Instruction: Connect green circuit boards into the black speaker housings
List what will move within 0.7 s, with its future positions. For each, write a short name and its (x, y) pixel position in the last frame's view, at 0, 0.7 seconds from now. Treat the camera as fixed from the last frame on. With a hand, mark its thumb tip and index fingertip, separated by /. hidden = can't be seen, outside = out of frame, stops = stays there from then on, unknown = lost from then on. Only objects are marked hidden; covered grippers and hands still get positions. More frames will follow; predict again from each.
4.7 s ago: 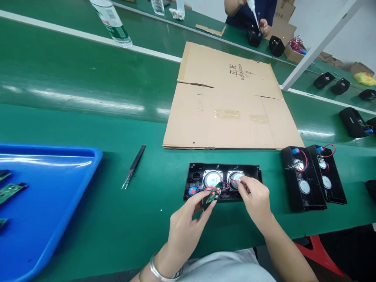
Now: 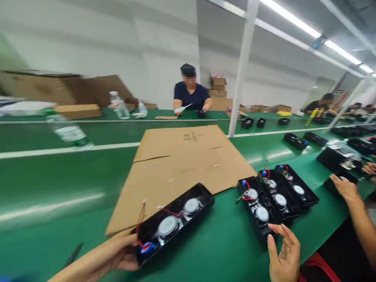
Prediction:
black speaker housing: (258, 208) (239, 220)
black speaker housing: (174, 222) (168, 266)
left hand: (146, 239)/(150, 240) outside/(121, 277)
right hand: (270, 238)/(279, 227) (131, 259)/(135, 243)

